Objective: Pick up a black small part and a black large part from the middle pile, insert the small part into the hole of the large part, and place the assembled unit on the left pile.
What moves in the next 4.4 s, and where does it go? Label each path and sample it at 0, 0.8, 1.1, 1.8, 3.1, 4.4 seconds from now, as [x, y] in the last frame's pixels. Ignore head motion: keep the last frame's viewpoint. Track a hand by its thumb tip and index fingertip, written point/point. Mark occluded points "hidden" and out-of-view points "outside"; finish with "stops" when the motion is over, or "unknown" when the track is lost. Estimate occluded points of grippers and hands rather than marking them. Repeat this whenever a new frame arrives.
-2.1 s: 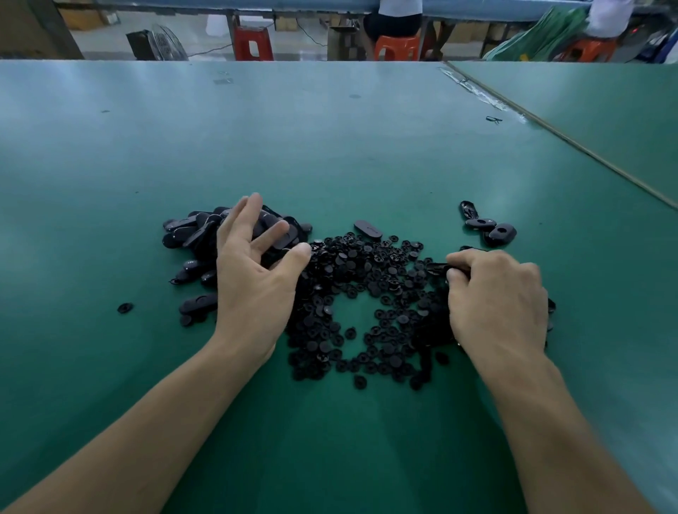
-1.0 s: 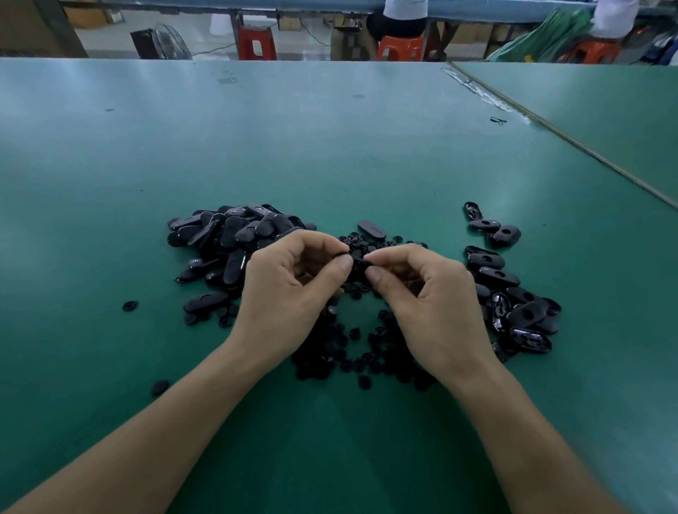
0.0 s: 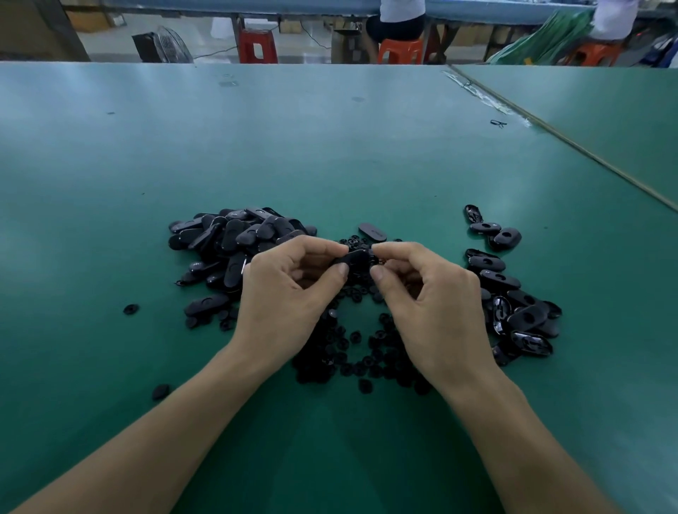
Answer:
black oval plastic shell: [353, 260] [358, 267] [356, 268] [361, 267] [359, 265] [358, 274]
left hand: [346, 265]/[349, 249] [354, 274]/[359, 257] [357, 275]/[363, 260] [356, 274]/[362, 258] [357, 274]/[362, 258] [364, 283]/[365, 259]
right hand: [375, 266]/[370, 249] [368, 273]/[358, 253] [364, 278]/[355, 270] [372, 272]/[362, 260] [364, 274]/[365, 273] [367, 282]/[369, 275]

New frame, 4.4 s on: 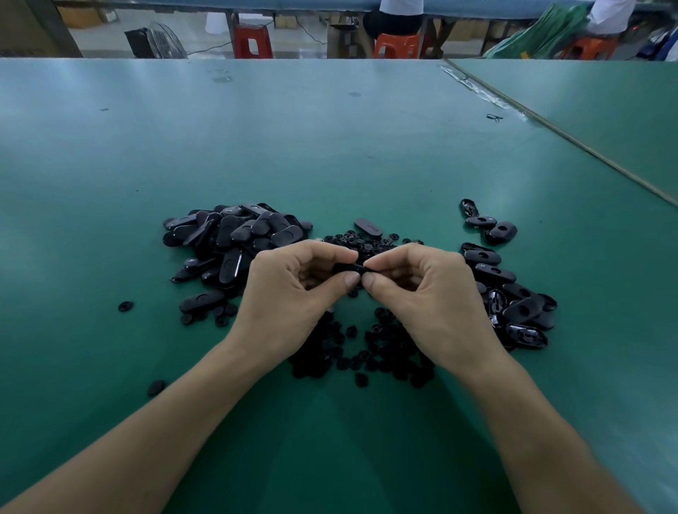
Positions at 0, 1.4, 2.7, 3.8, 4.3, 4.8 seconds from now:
black oval plastic shell: [352, 268] [348, 272] [255, 214] stops
black oval plastic shell: hidden hidden [359, 259] [341, 254] [346, 258] [346, 258]
left hand: [358, 277]/[358, 253] [352, 275]/[354, 262] [362, 267]/[363, 247] [331, 255]/[340, 238] [335, 261]/[346, 241] [340, 261]/[348, 241]
right hand: [361, 276]/[363, 269] [364, 274]/[359, 263] [370, 268]/[368, 247] [384, 250]/[380, 263] [373, 258]/[363, 257] [358, 264]/[357, 253]

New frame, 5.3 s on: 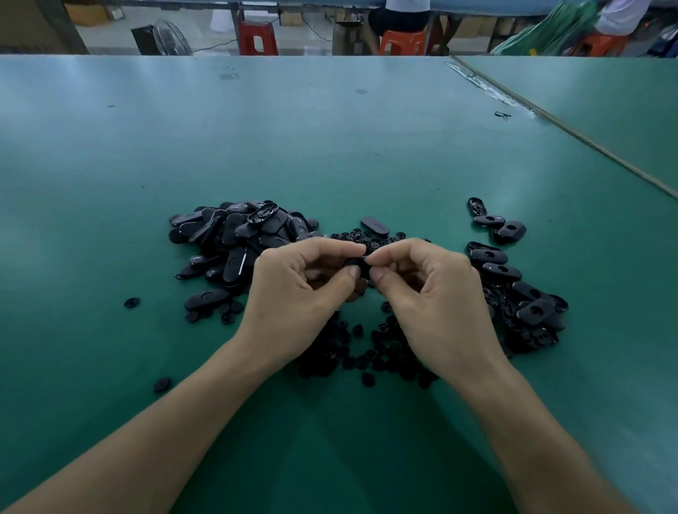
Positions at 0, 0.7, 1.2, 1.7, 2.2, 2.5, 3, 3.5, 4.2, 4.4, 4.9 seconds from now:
black oval plastic shell: [358, 265] [359, 266] [360, 262] [360, 260] [345, 259] [361, 260] [359, 264] [350, 258] [313, 236] [303, 231] [280, 217]
black oval plastic shell: [501, 271] [501, 271] [501, 271] [501, 271] [501, 271] [501, 271] [501, 271] [501, 271] [486, 264] [485, 259] [357, 263]
left hand: [356, 266]/[366, 247] [364, 273]/[372, 254] [357, 271]/[364, 251] [356, 269]/[364, 250] [353, 264]/[354, 252] [358, 267]/[360, 249] [366, 272]/[366, 248] [352, 261]/[351, 242] [306, 241]/[264, 192] [323, 243]/[319, 217] [370, 274]/[369, 249]
right hand: [369, 268]/[363, 264] [369, 269]/[370, 271] [365, 266]/[367, 273] [365, 265]/[367, 272] [360, 269]/[353, 261] [368, 270]/[358, 248] [368, 270]/[367, 271] [390, 253]/[378, 243] [489, 269]/[476, 246] [490, 265]/[479, 241] [375, 268]/[373, 256]

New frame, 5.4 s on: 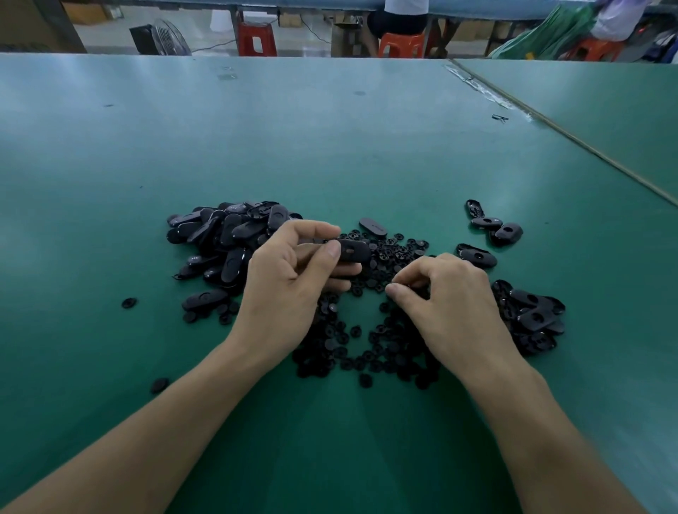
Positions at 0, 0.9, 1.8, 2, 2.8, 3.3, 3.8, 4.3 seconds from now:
black oval plastic shell: [351, 251] [355, 266] [354, 257] [355, 255] [360, 265] [349, 264] [353, 267] [354, 273]
small round black button: [390, 283] [377, 258] [389, 247] [376, 254] hidden hidden hidden hidden
left hand: [332, 244]/[338, 236] [343, 254]/[350, 243] [339, 255]/[345, 241] [340, 255]/[344, 243] [359, 269]/[363, 253] [354, 269]/[360, 252] [360, 273]/[357, 246] [361, 281]/[358, 249]
right hand: [385, 282]/[389, 283] [376, 260]/[378, 257] [391, 250]/[389, 242] [376, 256]/[377, 252] [368, 273]/[367, 267] [361, 276]/[351, 260] [366, 276]/[360, 258] [368, 278]/[366, 274]

